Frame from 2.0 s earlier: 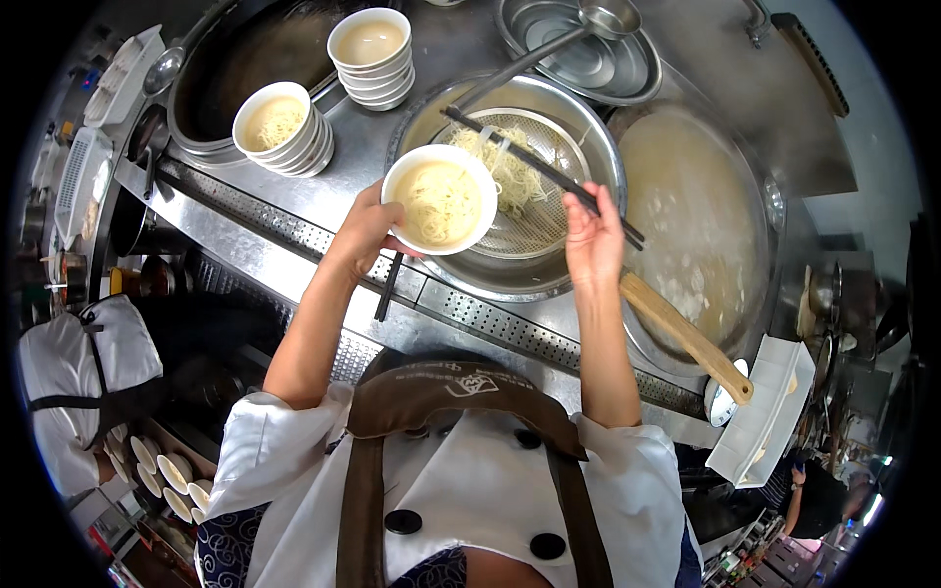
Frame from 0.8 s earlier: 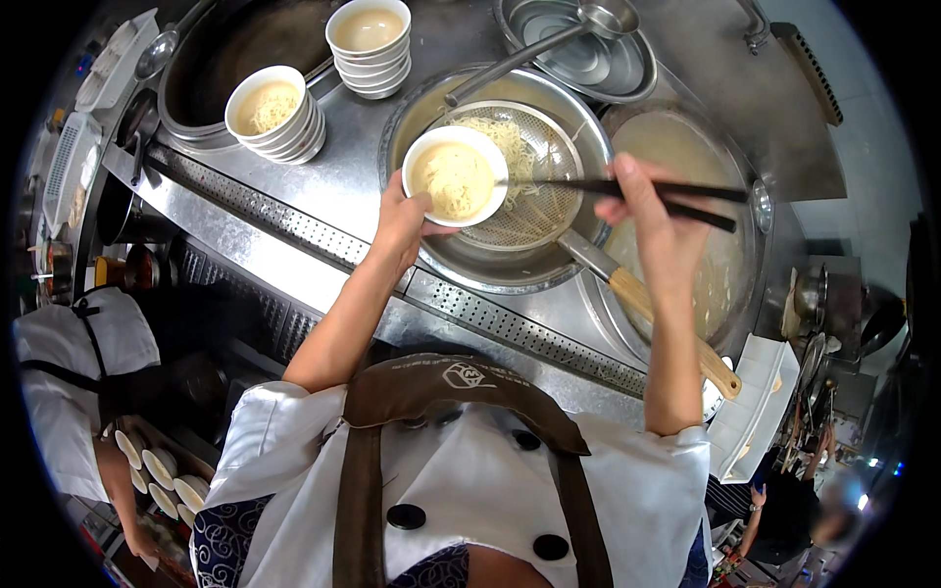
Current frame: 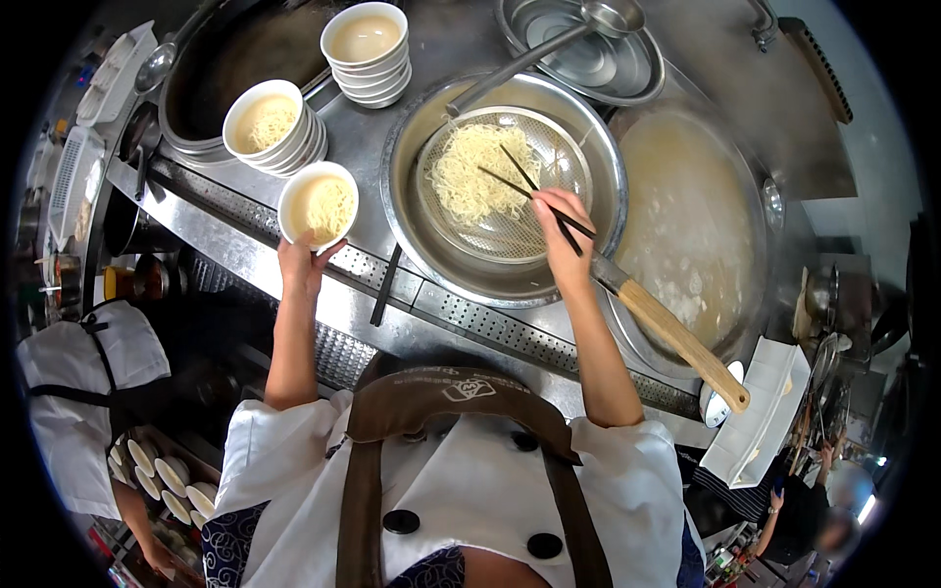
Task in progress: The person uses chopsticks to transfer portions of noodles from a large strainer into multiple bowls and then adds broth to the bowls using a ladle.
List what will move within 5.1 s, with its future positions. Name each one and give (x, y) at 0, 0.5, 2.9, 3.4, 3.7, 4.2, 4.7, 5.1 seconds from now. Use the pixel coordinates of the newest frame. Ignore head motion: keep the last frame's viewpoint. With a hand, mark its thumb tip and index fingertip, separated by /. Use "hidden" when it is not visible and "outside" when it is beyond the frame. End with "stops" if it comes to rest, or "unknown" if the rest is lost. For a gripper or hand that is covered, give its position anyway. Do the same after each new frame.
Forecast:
pair of long black chopsticks: (541, 201) (576, 196) hidden (628, 216) (585, 168) (574, 200) (558, 195) (683, 125)
small white bowl: (318, 206) (337, 202) (337, 202) (337, 202) (337, 202) hidden hidden hidden
small white bowl: (365, 37) (365, 37) (485, 154) (472, 177) (451, 208) (347, 193) (330, 203) (330, 203)
left hand: (311, 231)/(308, 214) (321, 179)/(296, 165) (459, 173)/(461, 138) (444, 199)/(449, 170) (415, 224)/(422, 188) (325, 216)/(325, 195) (304, 192)/(286, 181) (358, 56)/(352, 59)
right hand: (540, 205)/(542, 197) (574, 184)/(564, 190) unknown

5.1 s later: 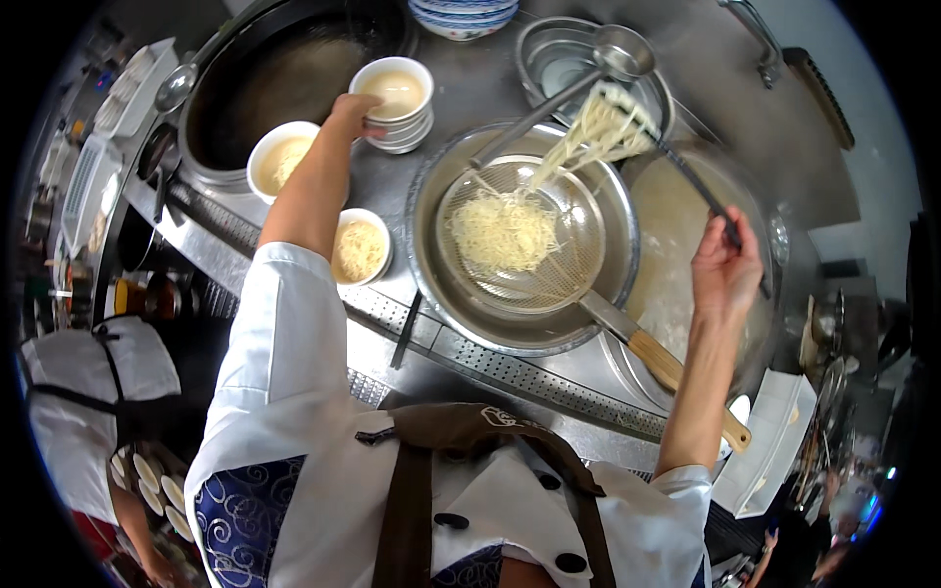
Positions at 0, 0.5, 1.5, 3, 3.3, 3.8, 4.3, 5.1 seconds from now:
pair of long black chopsticks: (694, 179) (811, 115) (662, 231) (672, 214) (735, 188) (821, 132) hidden (575, 260)
small white bowl: (391, 90) (409, 71) (436, 229) (365, 250) (365, 250) (365, 250) (365, 250) hidden
small white bowl: hidden (395, 108) (395, 108) (412, 105) (416, 89) (424, 80) (510, 223) (344, 237)
left hand: (383, 99)/(377, 101) (385, 56)/(403, 32) (412, 253)/(410, 222) (395, 111)/(394, 116) (404, 76)/(398, 71) (391, 95)/(393, 64) (481, 238)/(485, 214) (309, 251)/(310, 247)
right hand: (744, 222)/(735, 210) (851, 202)/(843, 176) (708, 220)/(685, 213) (721, 241)/(715, 236) (770, 224)/(772, 203) (855, 205)/(851, 186) unknown

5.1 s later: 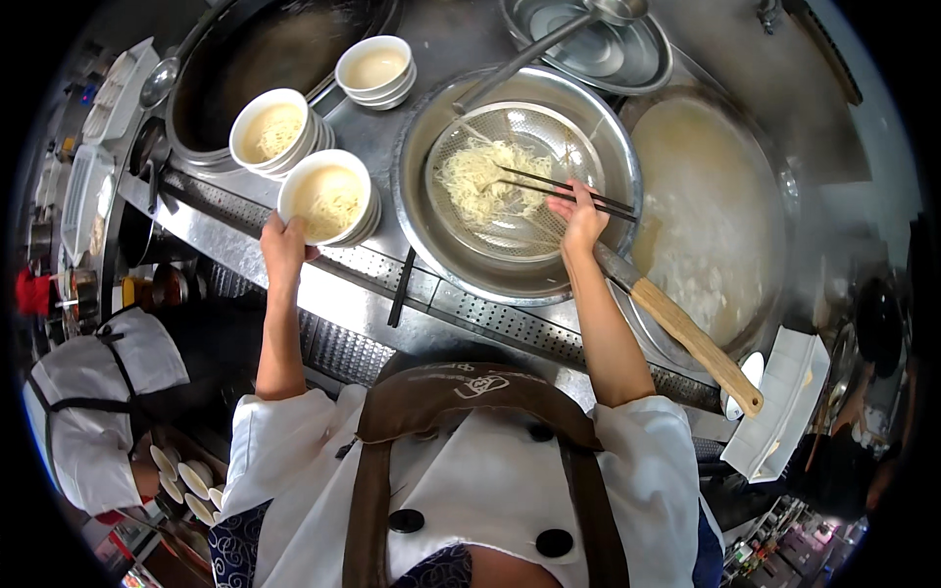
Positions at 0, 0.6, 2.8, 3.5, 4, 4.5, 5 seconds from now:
pair of long black chopsticks: (568, 193) (595, 188) hidden (567, 216) (571, 230) (576, 157) (594, 204)
small white bowl: (373, 66) (373, 66) (461, 151) (389, 162) (444, 188) (449, 198) (449, 203)
left hand: (295, 218)/(297, 214) (320, 69)/(300, 59) (425, 185)/(431, 142) (362, 200)/(355, 157) (401, 218)/(401, 166) (410, 232)/(410, 186) (406, 241)/(404, 187)
right hand: (578, 181)/(570, 181) (622, 187)/(607, 183) unknown

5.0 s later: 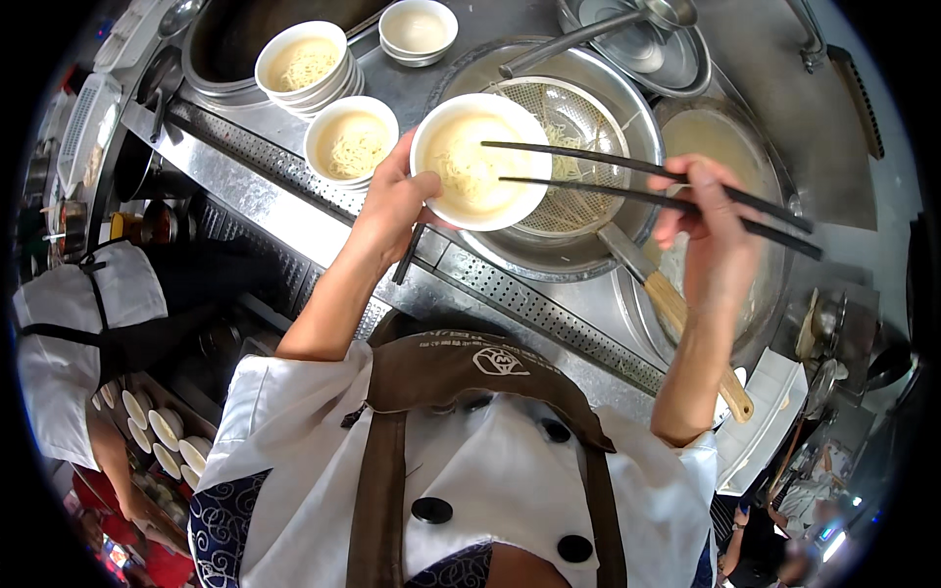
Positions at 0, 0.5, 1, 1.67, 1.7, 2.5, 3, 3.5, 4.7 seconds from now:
pair of long black chopsticks: (653, 182) (593, 190) (678, 163) (615, 235) (616, 236) (598, 260) (597, 265) (590, 263) (498, 169)
small white bowl: (481, 162) (486, 170) (480, 169) (451, 175) (451, 175) (450, 178) (448, 177) (447, 179) (433, 159)
left hand: (441, 186)/(446, 132) (445, 193)/(452, 138) (437, 194)/(445, 141) (408, 204)/(405, 141) (406, 203)/(404, 142) (403, 205)/(403, 148) (403, 206)/(400, 148) (402, 209)/(398, 149) (385, 202)/(372, 127)
right hand: (712, 166)/(684, 156) (641, 190)/(626, 189) (749, 172)/(721, 161) (609, 214)/(604, 209) (612, 212)/(607, 208) (595, 235)/(591, 232) (589, 239)/(586, 238) (594, 238)/(583, 238) (521, 219)/(478, 166)

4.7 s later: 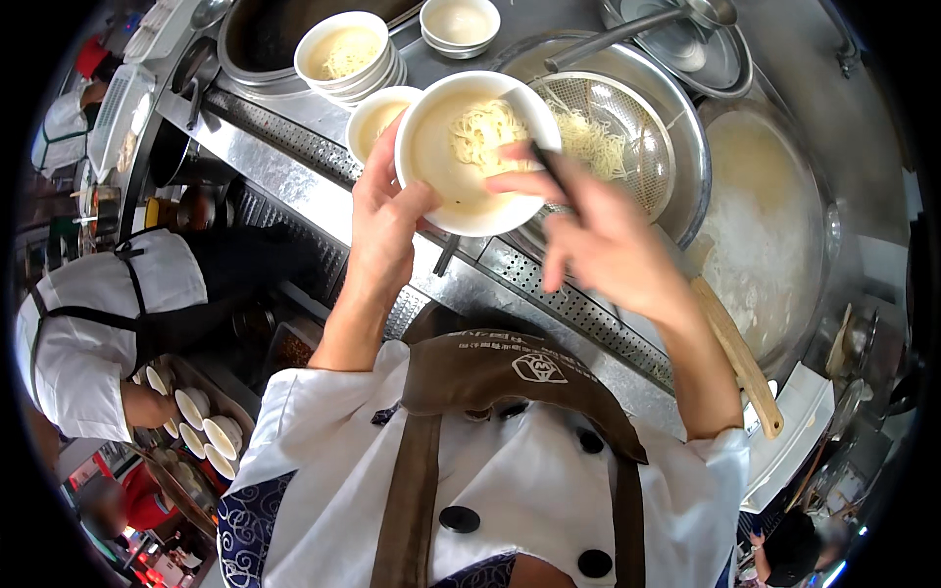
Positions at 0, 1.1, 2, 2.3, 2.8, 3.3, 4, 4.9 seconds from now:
pair of long black chopsticks: (547, 165) (587, 263) (750, 338) (687, 235) (642, 205) (626, 169) (832, 156) (724, 223)
small white bowl: (478, 153) (422, 123) (394, 131) stops
small white bowl: (460, 21) (460, 21) (460, 21) (467, 20) (455, 17) outside (469, 81) (526, 141)
left hand: (430, 194)/(416, 119) (385, 175)/(356, 108) (383, 2)/(375, 1) (443, 18)/(430, 17) (426, 21)/(427, 15) outside (430, 104)/(426, 52) (490, 168)/(497, 131)
right hand: (569, 217)/(526, 161) (568, 289)/(561, 278) (757, 304)/(728, 303) (711, 233)/(690, 229) (641, 196)/(642, 187) (653, 172)/(639, 173) (851, 163)/(841, 153) (757, 220)/(733, 213)

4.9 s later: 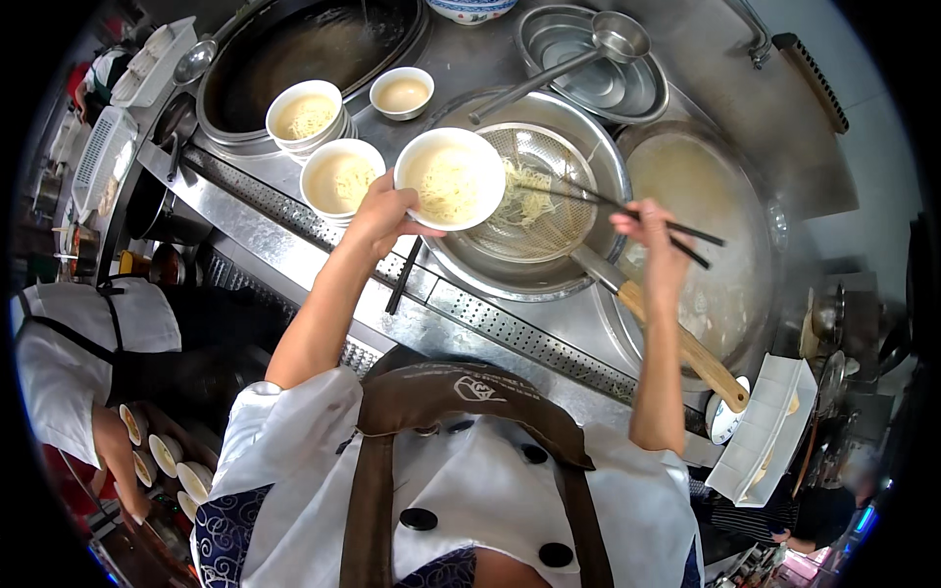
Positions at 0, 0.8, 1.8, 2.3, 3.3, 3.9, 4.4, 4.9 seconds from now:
pair of long black chopsticks: (625, 212) (562, 199) (554, 201) (600, 171) (627, 249) (607, 232) (642, 355) (546, 345)
small white bowl: (450, 179) (434, 208) (420, 216) (420, 215) (465, 195) (403, 169) (341, 170) (360, 165)
left hand: (420, 201)/(426, 173) (411, 235)/(412, 200) (397, 245)/(395, 216) (398, 244)/(396, 214) (437, 221)/(438, 188) (373, 192)/(376, 167) (312, 164)/(303, 165) (373, 309)/(380, 304)
right hand: (652, 199)/(633, 203) (605, 195)/(591, 198) (571, 192)/(562, 194) (641, 195)/(631, 190) (658, 235)/(643, 230) (667, 264)/(649, 250) (677, 377)/(671, 366) (547, 336)/(544, 328)

